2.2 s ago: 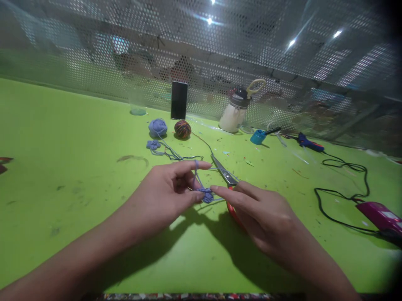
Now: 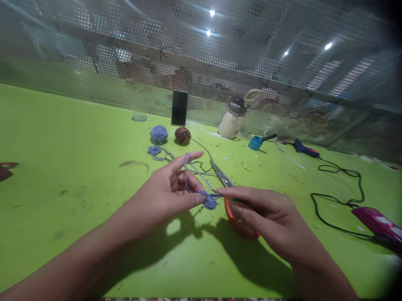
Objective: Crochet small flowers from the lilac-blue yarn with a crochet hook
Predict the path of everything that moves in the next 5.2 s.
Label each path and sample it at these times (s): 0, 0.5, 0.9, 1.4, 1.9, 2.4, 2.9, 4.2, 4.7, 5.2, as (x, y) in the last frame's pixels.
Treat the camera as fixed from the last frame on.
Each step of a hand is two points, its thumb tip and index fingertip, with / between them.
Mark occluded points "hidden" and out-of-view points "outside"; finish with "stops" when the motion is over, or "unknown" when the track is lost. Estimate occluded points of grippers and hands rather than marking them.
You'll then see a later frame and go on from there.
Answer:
lilac-blue crochet piece with working yarn: (210, 201) (211, 208) (208, 209) (206, 209) (207, 206) (207, 203) (208, 198) (208, 197) (207, 195) (209, 190)
dark-handled crochet hook: (232, 199) (220, 202) hidden hidden hidden hidden hidden hidden hidden (235, 205)
left hand: (209, 197)/(199, 153) (213, 200)/(207, 159) (212, 197)/(208, 165) (211, 198)/(205, 172) (211, 196)/(205, 171) (210, 195)/(204, 171) (212, 193)/(203, 166) (211, 192)/(204, 166) (209, 191)/(206, 164) (204, 198)/(210, 158)
right hand: (233, 207)/(216, 195) (242, 214)/(216, 208) (242, 219)/(213, 210) (241, 219)/(210, 211) (240, 217)/(211, 208) (242, 220)/(211, 201) (238, 212)/(210, 198) (236, 210)/(211, 194) (237, 212)/(211, 192) (226, 205)/(210, 193)

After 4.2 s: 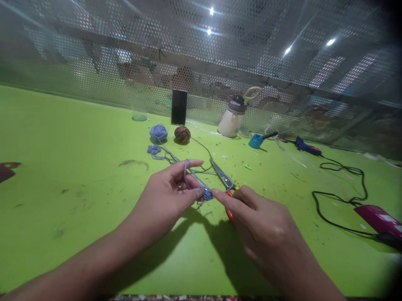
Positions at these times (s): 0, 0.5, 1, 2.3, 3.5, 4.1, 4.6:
lilac-blue crochet piece with working yarn: (207, 195) (206, 193) (208, 187) (207, 192) (215, 199) (212, 202) (211, 205)
left hand: (210, 190)/(203, 165) (208, 189)/(205, 162) (203, 196)/(208, 156) (205, 184)/(199, 160) (214, 193)/(215, 166) (213, 193)/(217, 171) (214, 199)/(217, 166)
right hand: (235, 207)/(211, 192) (236, 210)/(210, 190) (225, 203)/(209, 191) (237, 211)/(209, 190) (231, 205)/(215, 193) (232, 209)/(211, 192) (227, 207)/(211, 194)

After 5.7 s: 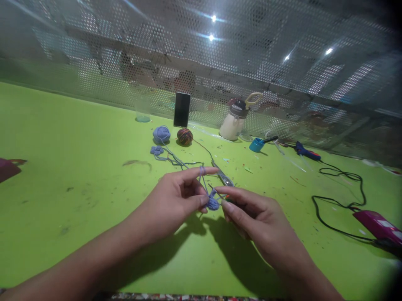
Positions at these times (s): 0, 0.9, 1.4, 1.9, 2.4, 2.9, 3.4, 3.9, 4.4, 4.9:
lilac-blue crochet piece with working yarn: (213, 202) (210, 208) (209, 203) (212, 200) (213, 205) (213, 212) (209, 208) (216, 212) (211, 208) (220, 199)
dark-handled crochet hook: (230, 202) (233, 206) (229, 203) (225, 199) (240, 203) (237, 205) (233, 204) (233, 201) (230, 202) (232, 190)
left hand: (214, 198)/(218, 170) (214, 202)/(214, 172) (202, 198)/(223, 183) (217, 193)/(210, 169) (219, 196)/(209, 160) (216, 202)/(212, 156) (216, 197)/(218, 156) (218, 203)/(224, 171) (205, 203)/(226, 162) (211, 199)/(199, 143)
right hand: (222, 204)/(211, 190) (222, 206)/(207, 194) (213, 202)/(208, 199) (220, 202)/(215, 196) (232, 205)/(224, 196) (238, 209)/(226, 200) (240, 213)/(229, 204) (232, 210)/(223, 200) (221, 206)/(211, 194) (229, 198)/(222, 181)

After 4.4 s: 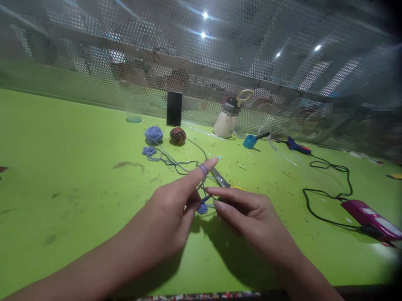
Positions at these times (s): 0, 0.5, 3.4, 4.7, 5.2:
lilac-blue crochet piece with working yarn: (202, 207) (210, 198) hidden (213, 200) (207, 194)
dark-handled crochet hook: (221, 200) (222, 188) hidden (225, 189) (225, 187)
left hand: (197, 202)/(216, 160) (202, 198)/(187, 143) (59, 110)/(87, 162) (173, 159)/(160, 202) (212, 199)/(203, 141)
right hand: (212, 204)/(203, 192) (219, 196)/(212, 179) unknown

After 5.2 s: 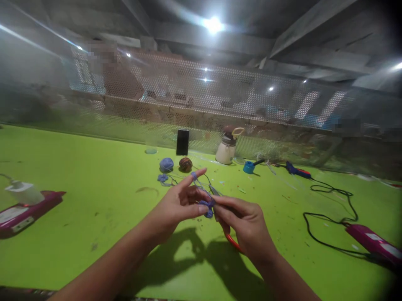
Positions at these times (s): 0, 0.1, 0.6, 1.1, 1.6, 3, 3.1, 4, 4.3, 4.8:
lilac-blue crochet piece with working yarn: (208, 209) (206, 210) (205, 214) (204, 214) (208, 216) (201, 209) (201, 210) (202, 216) stops
dark-handled crochet hook: (220, 203) (219, 209) (217, 213) (215, 207) (216, 208) (216, 207) (216, 206) (219, 208) (222, 211) (213, 213)
left hand: (210, 211)/(204, 171) (209, 208)/(201, 171) (205, 208)/(195, 175) (206, 209)/(193, 169) (208, 210)/(203, 176) (204, 208)/(202, 184) (204, 208)/(203, 186) (204, 213)/(197, 180) (204, 210)/(201, 181) (203, 209)/(202, 183)
right hand: (215, 207)/(210, 199) (212, 207)/(208, 200) (210, 207)/(207, 199) (210, 209)/(203, 200) (211, 207)/(202, 200) (210, 209)/(204, 199) (210, 208)/(203, 199) (214, 213)/(205, 205) (219, 216)/(210, 207) (226, 219)/(206, 215)

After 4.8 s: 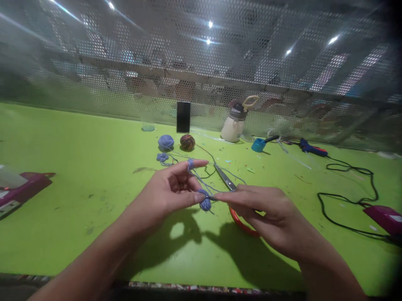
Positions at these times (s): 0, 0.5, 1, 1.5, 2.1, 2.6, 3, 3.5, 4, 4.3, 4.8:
lilac-blue crochet piece with working yarn: (205, 201) (205, 201) (206, 188) (209, 189) (204, 187) (207, 206) (205, 204) (204, 189) (201, 184) (204, 183) (208, 191)
dark-handled crochet hook: (221, 199) (218, 199) (224, 197) (238, 205) (227, 200) (236, 206) (244, 209) (241, 204) (233, 203) (224, 194) hidden
left hand: (209, 195)/(207, 163) (210, 194)/(208, 166) (202, 195)/(215, 166) (213, 189)/(192, 149) (203, 183)/(209, 156) (192, 172)/(204, 154) (193, 188)/(207, 159) (213, 191)/(199, 146) (206, 182)/(191, 145) (202, 184)/(186, 141) (211, 187)/(191, 145)
right hand: (237, 205)/(213, 201) (238, 207)/(211, 200) (215, 198)/(205, 188) (222, 201)/(210, 192) (217, 198)/(207, 189) (227, 214)/(209, 204) (230, 211)/(206, 203) (226, 198)/(203, 192) (226, 198)/(205, 186) (213, 194)/(203, 181) (238, 200)/(210, 184)

